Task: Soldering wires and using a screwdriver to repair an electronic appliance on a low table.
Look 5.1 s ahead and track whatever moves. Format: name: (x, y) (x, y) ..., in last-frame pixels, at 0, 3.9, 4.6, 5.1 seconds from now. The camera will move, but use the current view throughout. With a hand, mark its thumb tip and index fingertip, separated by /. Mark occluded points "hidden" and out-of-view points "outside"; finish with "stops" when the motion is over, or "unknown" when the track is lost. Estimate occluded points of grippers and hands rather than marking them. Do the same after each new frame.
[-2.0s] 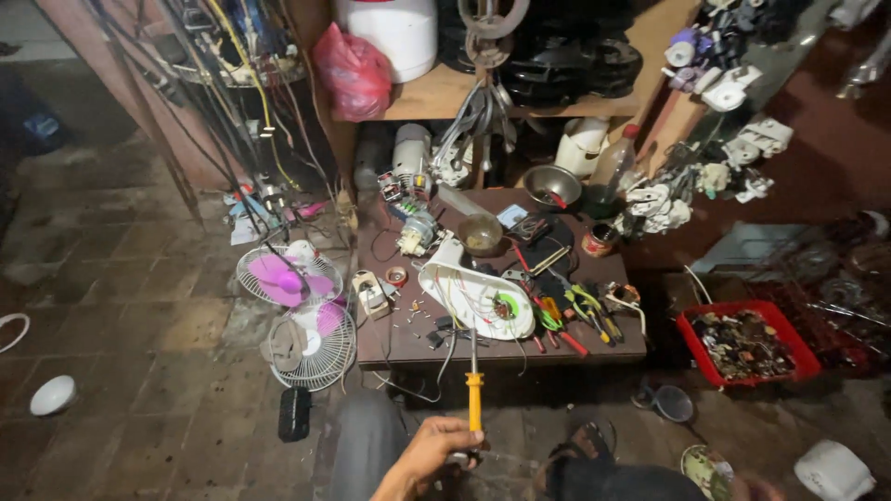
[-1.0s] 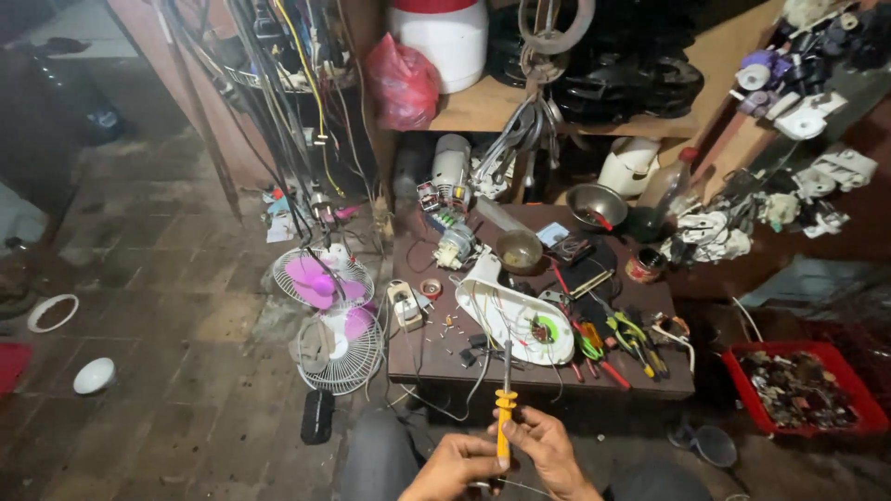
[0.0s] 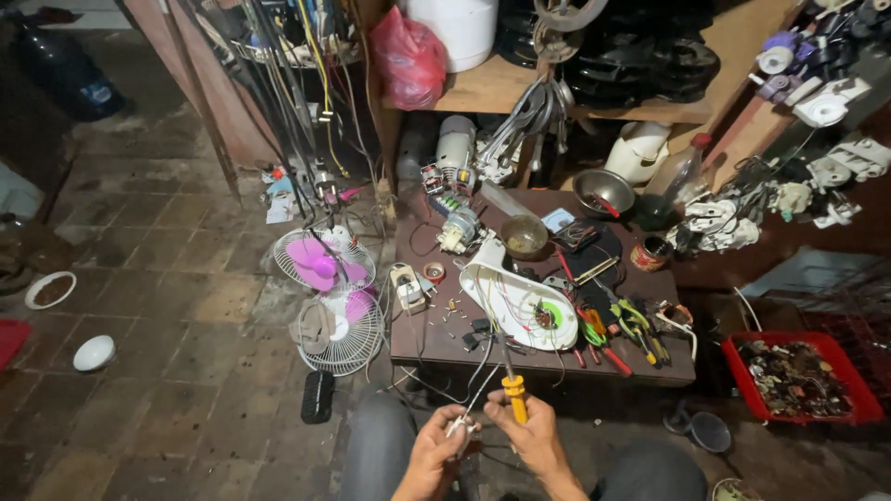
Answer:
yellow-handled soldering iron: (514, 385) (575, 373) (554, 372) (538, 364)
white spool of solder wire: (459, 429) (445, 327) stops
long grey sharpening stone: (505, 202) (458, 349) (469, 336) (478, 334)
left hand: (461, 431)/(463, 412) (436, 354)/(457, 339) (448, 336)/(469, 324) (458, 333)/(476, 323)
right hand: (492, 411)/(493, 403) (587, 388)/(559, 374) (562, 386)/(550, 376) (543, 383)/(550, 371)

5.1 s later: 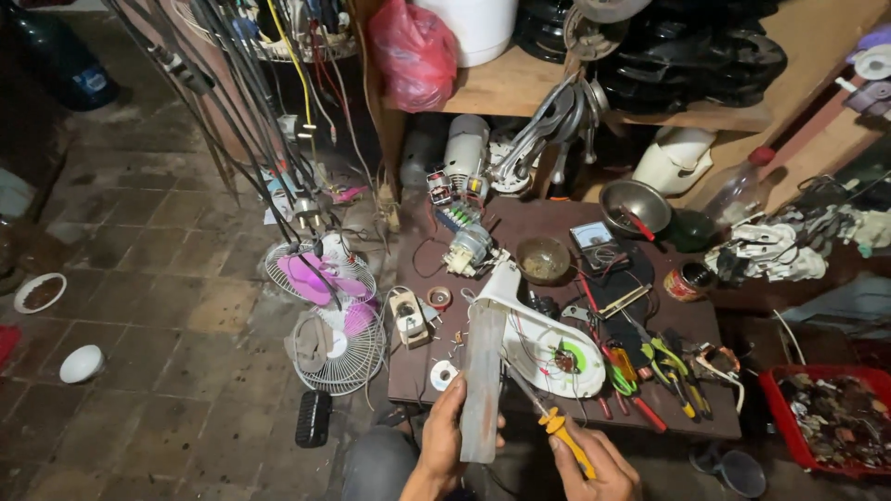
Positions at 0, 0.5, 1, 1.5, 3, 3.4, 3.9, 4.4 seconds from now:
yellow-handled soldering iron: (553, 422) (545, 418) (540, 417) (536, 420) (538, 416) (532, 414) (547, 425) (542, 422)
left hand: (460, 385)/(481, 369) (466, 385)/(489, 372) (473, 390)/(491, 370) (470, 390)/(488, 371) (473, 391)/(488, 370) (472, 392)/(485, 368) (472, 394)/(482, 365) (478, 396)/(489, 365)
right hand: (558, 446)/(566, 431) (551, 443)/(558, 424) (543, 442)/(552, 425) (541, 446)/(548, 428) (541, 440)/(548, 424) (539, 439)/(538, 426) (569, 441)/(539, 440) (558, 436)/(536, 434)

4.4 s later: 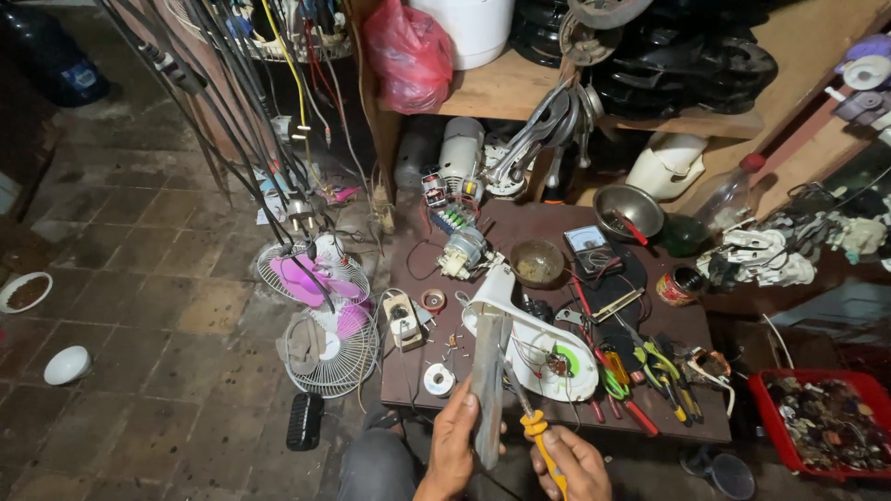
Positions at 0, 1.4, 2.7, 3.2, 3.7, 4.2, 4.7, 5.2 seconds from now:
yellow-handled soldering iron: (535, 424) (527, 422) (528, 408) (555, 408) (563, 410) (540, 406) (535, 404) (528, 403)
right hand: (550, 438)/(528, 437) (529, 447)/(536, 438) (529, 429)/(540, 423) (572, 425)/(543, 420) (580, 421)/(548, 423) (554, 422)/(535, 418) (541, 425)/(541, 417) (528, 425)/(537, 415)

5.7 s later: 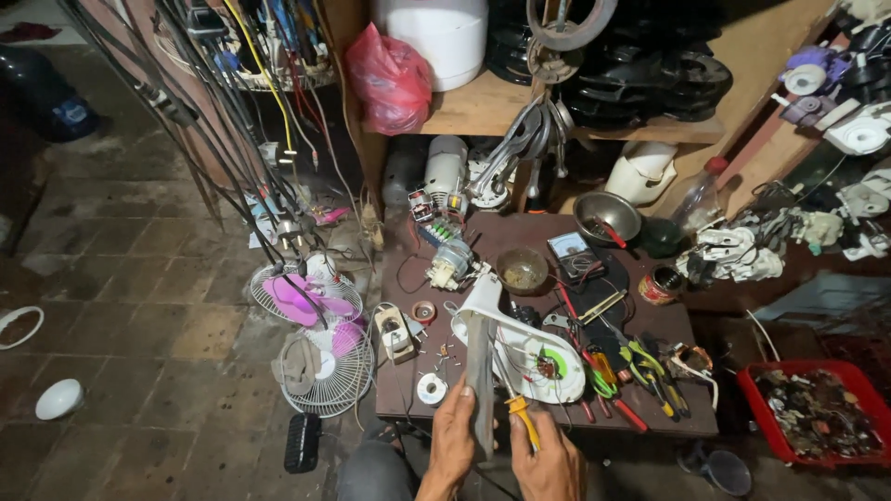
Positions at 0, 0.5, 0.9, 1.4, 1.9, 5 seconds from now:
yellow-handled soldering iron: (517, 405) (518, 410) (521, 403) (559, 391) (557, 390) hidden
long grey sharpening stone: (480, 385) (483, 386) (486, 393) (476, 393) (473, 391) (519, 224)
left hand: (469, 393)/(473, 368) (471, 396)/(477, 371) (474, 401)/(481, 374) (459, 398)/(468, 374) (456, 395)/(461, 371) (511, 224)/(512, 229)
right hand: (516, 425)/(526, 419) (519, 431)/(527, 425) (521, 425)/(530, 416) (570, 404)/(540, 397) (567, 405)/(541, 391) unknown

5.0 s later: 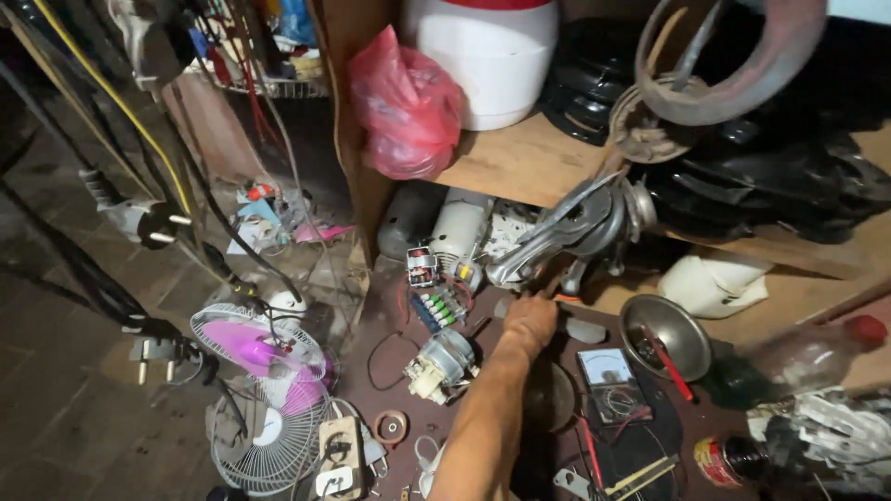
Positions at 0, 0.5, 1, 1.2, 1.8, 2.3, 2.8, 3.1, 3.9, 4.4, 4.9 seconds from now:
left hand: (543, 316)/(542, 319) (522, 348)/(525, 344) outside outside outside outside outside outside outside outside outside

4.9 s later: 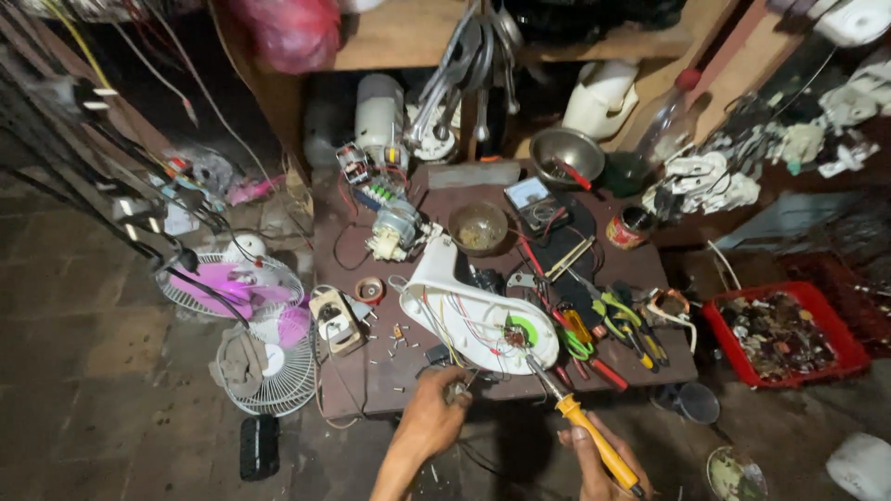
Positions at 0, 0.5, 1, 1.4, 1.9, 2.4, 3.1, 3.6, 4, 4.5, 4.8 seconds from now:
yellow-handled soldering iron: (571, 408) (561, 411) (552, 412) stops
right hand: (579, 441)/(586, 424) (571, 441)/(579, 422) (563, 444)/(568, 425) stops

